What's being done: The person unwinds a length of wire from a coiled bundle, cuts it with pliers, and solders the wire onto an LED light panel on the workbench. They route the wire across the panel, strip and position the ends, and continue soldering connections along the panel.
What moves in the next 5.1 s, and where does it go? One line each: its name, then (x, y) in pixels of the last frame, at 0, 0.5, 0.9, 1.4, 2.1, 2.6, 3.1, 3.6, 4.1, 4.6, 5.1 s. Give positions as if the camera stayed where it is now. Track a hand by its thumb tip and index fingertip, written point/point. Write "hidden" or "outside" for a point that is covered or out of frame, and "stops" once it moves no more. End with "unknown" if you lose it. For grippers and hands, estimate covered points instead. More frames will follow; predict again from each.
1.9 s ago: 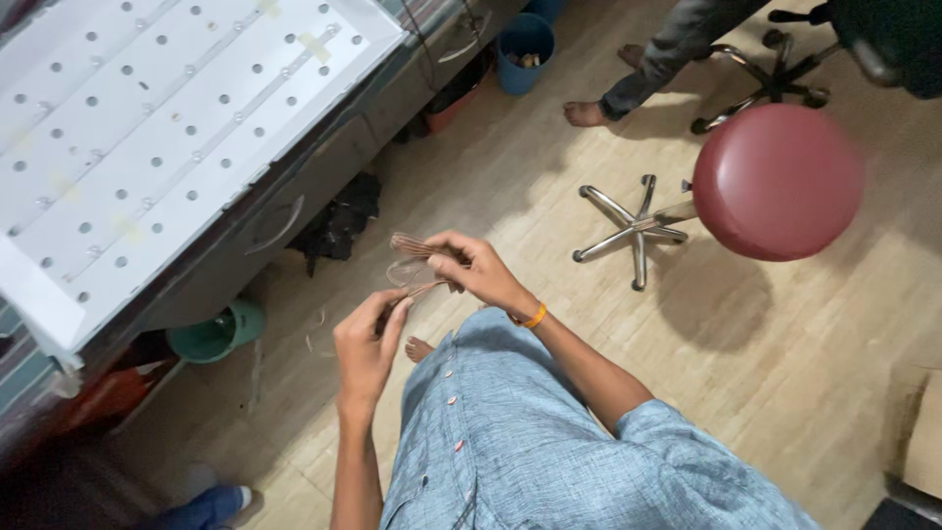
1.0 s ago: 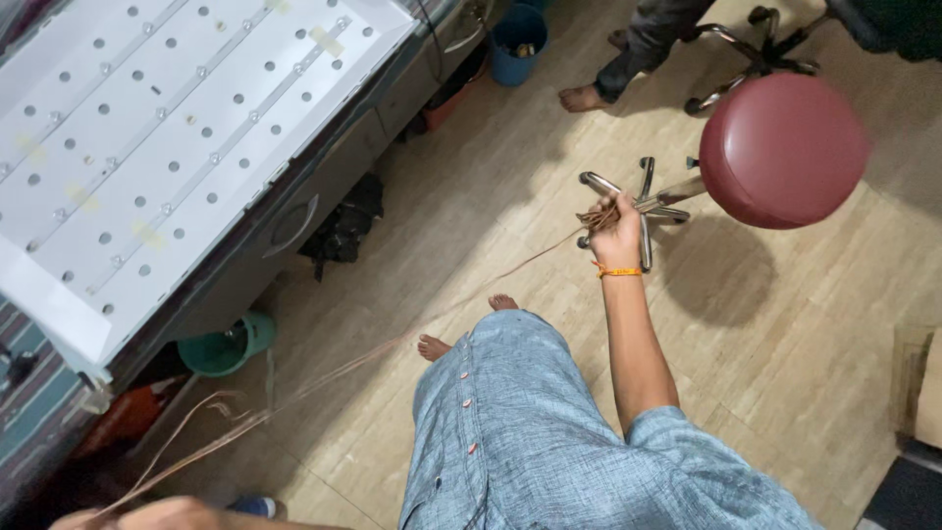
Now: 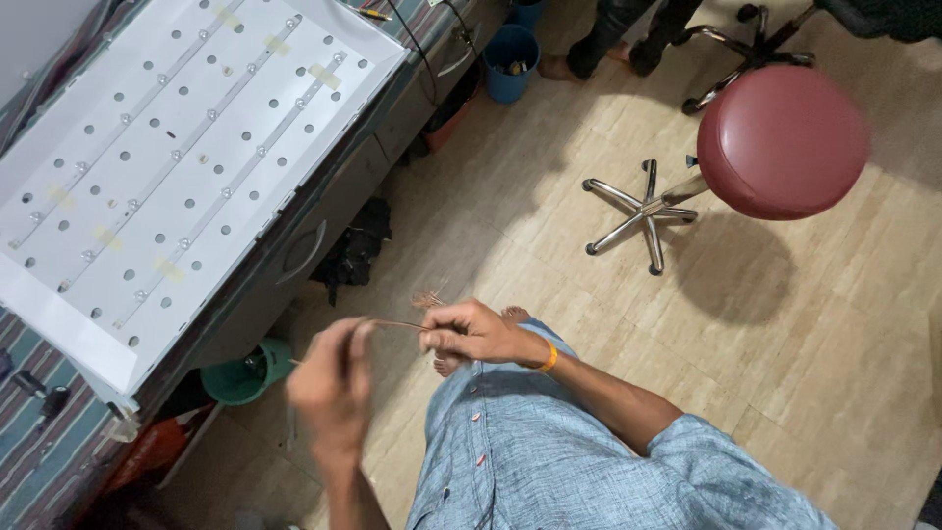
thin copper-coloured wire: (400, 325) (388, 317) (415, 294) (388, 313) (352, 300) (336, 319) (342, 334) (387, 341) (420, 353) (438, 361) (456, 368)
grey drawer with pink lining: (297, 247) (297, 247) (297, 247) (297, 247) (297, 247) (297, 247) (297, 247) (341, 280) (361, 302) (388, 313) (388, 313)
left hand: (365, 332)/(358, 325) (312, 366)/(303, 367) (264, 402)/(267, 404) (379, 324)/(374, 326) (308, 338)/(313, 329) (330, 330)/(343, 316) (346, 342)/(358, 338) (371, 359)/(371, 362) (402, 358)/(406, 362) (427, 379)/(428, 381) (442, 377)/(442, 381)
right hand: (426, 342)/(422, 346) (470, 282)/(467, 276) (611, 159)/(603, 171) (491, 250)/(478, 215) (375, 299)/(370, 306) (362, 326)/(350, 326) (366, 299)/(371, 295) (388, 307)/(378, 293) (410, 315)/(406, 310) (388, 343)/(375, 332) (372, 336)/(358, 328)

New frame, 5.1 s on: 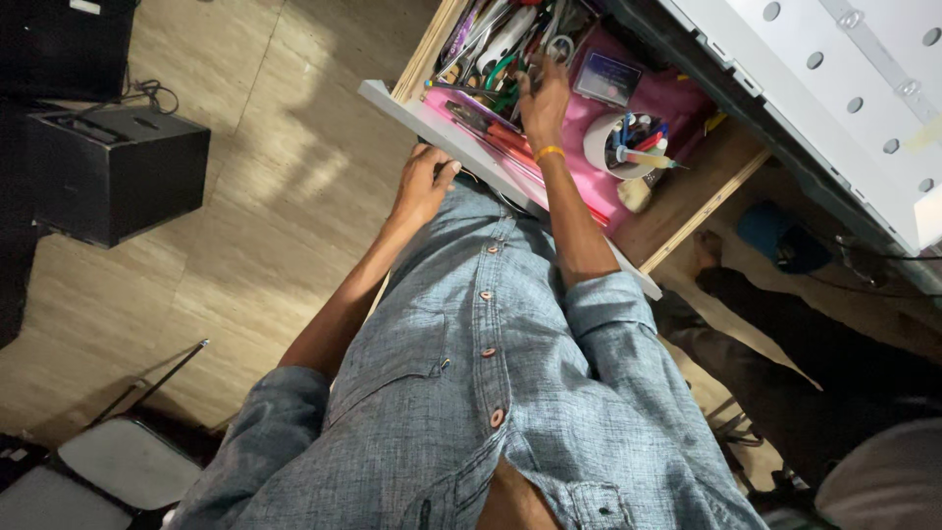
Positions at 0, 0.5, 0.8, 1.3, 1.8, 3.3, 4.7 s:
thin copper-coloured wire: (471, 178) (458, 184) (456, 175) hidden hidden (562, 155) (588, 161)
grey drawer with pink lining: (567, 125) (567, 125) (567, 125) (567, 125) (581, 127) (618, 69) (618, 69)
left hand: (460, 160)/(455, 159) (447, 174)/(443, 176) (447, 167)/(445, 169) (453, 168)/(449, 171) (468, 171)/(463, 174) (556, 154)/(559, 154) (583, 160)/(584, 158)
right hand: (514, 56)/(529, 34) (515, 62)/(543, 33) (526, 55)/(536, 47) (550, 46)/(540, 44) (511, 213)/(526, 190) (567, 172)/(575, 161) (598, 160)/(592, 160)

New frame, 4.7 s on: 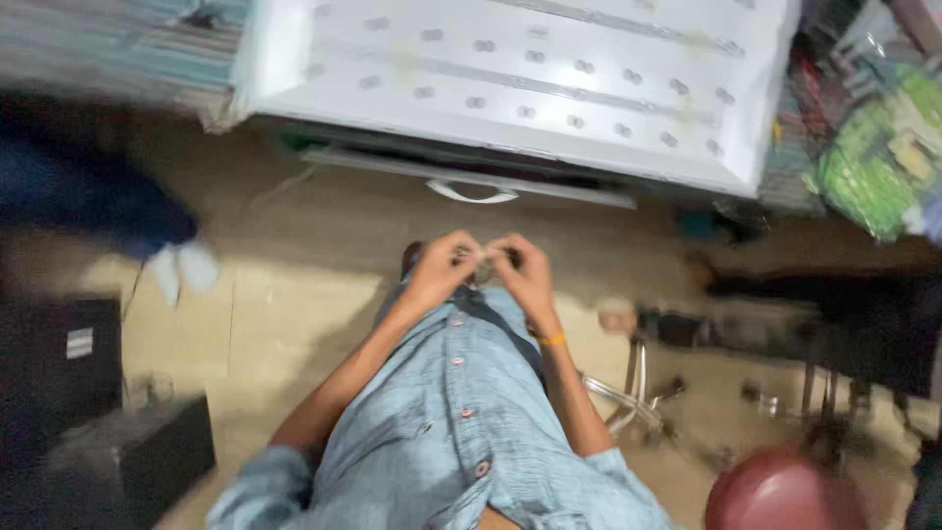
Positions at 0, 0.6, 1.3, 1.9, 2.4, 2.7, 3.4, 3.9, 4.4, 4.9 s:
thin copper-coloured wire: (484, 256) (504, 289) outside outside outside outside (876, 497) (798, 422) (801, 463) (803, 501)
green office chair: (850, 444) (850, 444) (850, 444) (850, 444) (850, 444) (850, 444) (868, 450) (885, 463) (864, 358) (864, 358)
left hand: (479, 257)/(480, 256) (502, 287)/(496, 286) outside outside outside outside (871, 499)/(869, 496) (843, 449)/(842, 449) (870, 408)/(866, 406) (828, 418)/(826, 415)
right hand: (492, 252)/(488, 254) (511, 297)/(515, 295) outside/(608, 519) outside outside outside (921, 414)/outside outside unknown

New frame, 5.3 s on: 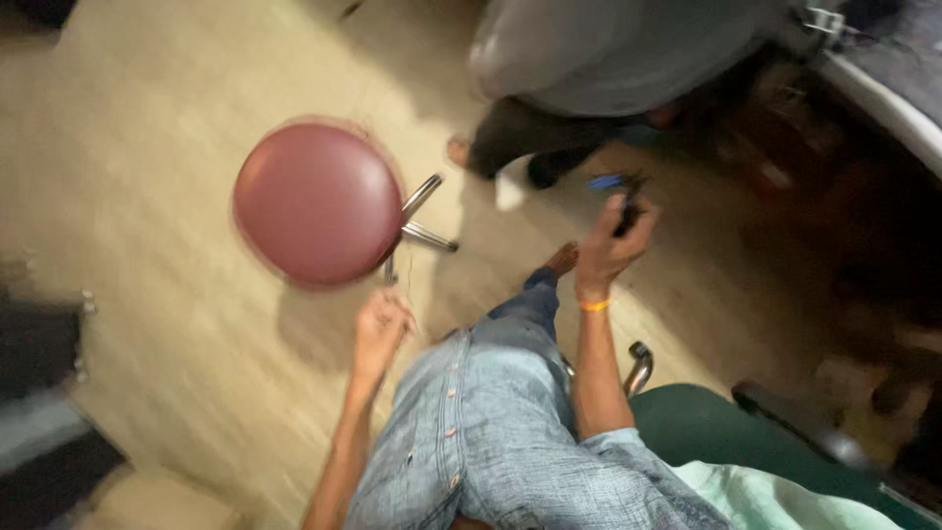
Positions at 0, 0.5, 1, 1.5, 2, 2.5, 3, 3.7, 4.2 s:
thin copper-coloured wire: (414, 318) outside outside outside outside outside outside outside outside
blue-handled cutting pliers: (621, 197) (60, 386) outside outside outside outside outside outside outside
left hand: (406, 304)/(408, 299) outside outside outside outside outside outside outside outside
right hand: (618, 197)/(622, 200) (133, 350)/(132, 334) (10, 322)/outside outside outside outside outside outside outside

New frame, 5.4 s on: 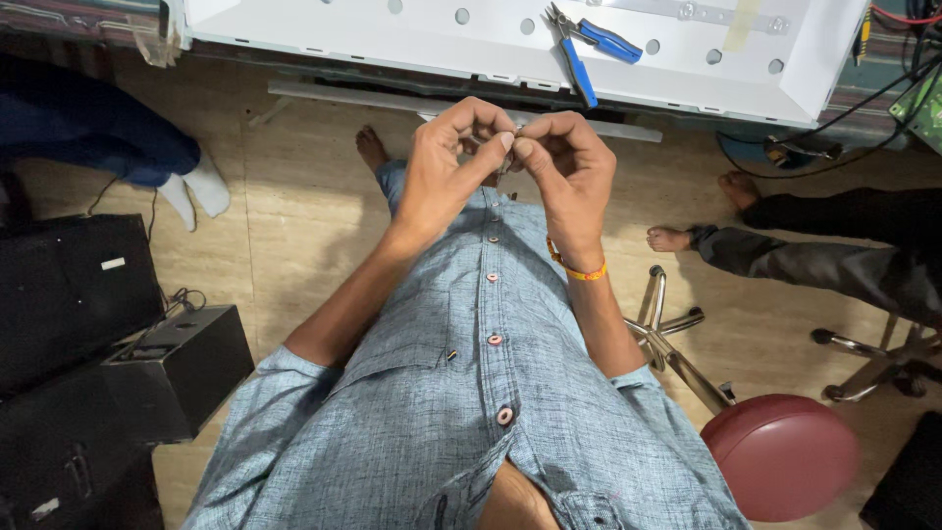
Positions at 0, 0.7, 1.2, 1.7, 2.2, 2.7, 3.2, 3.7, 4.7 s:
thin copper-coloured wire: (515, 140) (484, 130) (483, 105) (530, 50) (582, 21) (601, 39) (605, 40) (610, 56) (567, 69)
grey soldering iron: hidden hidden hidden hidden (640, 113) (629, 128) (631, 123) (666, 85) (817, 261)
left hand: (508, 139)/(507, 139) (478, 130)/(483, 126) (473, 98)/(469, 99) (525, 50)/(522, 52) (572, 23)/(565, 29) (589, 39)/(590, 37) (593, 36)/(593, 40) (599, 56)/(588, 61) (563, 73)/(570, 56)
right hand: (518, 144)/(527, 138) (493, 129)/(501, 128) outside outside (623, 96)/(650, 74) (612, 112)/(631, 93) (618, 109)/(634, 93) (625, 68)/(645, 46) (818, 228)/(838, 226)

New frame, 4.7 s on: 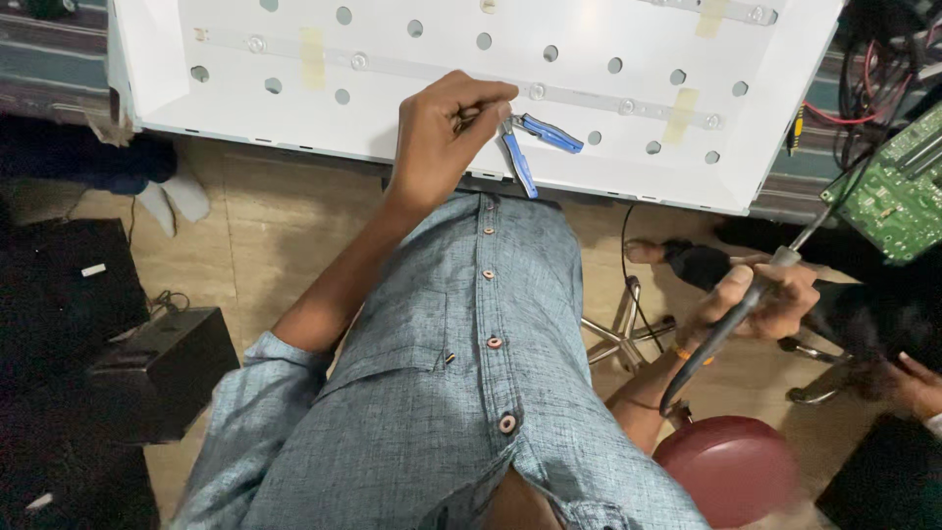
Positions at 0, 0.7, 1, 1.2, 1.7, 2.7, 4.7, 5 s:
thin copper-coloured wire: (508, 103) (567, 136) (565, 137) (566, 141) (564, 141) (526, 182) hidden hidden
grey soldering iron: (748, 299) (586, 207) (578, 208) (578, 210) (597, 206) (639, 191) (711, 156) (740, 192)
left hand: (503, 107)/(510, 90) (553, 138)/(554, 135) (551, 137)/(549, 139) (555, 142)/(553, 144) (555, 144)/(549, 144) (546, 177)/(537, 177) unknown
right hand: (749, 268)/(770, 265) (574, 195)/(598, 184) (565, 194)/(592, 183) (566, 199)/(592, 187) (579, 187)/(602, 172) (637, 167)/(658, 158) (702, 126)/(711, 115) (734, 161)/(746, 151)

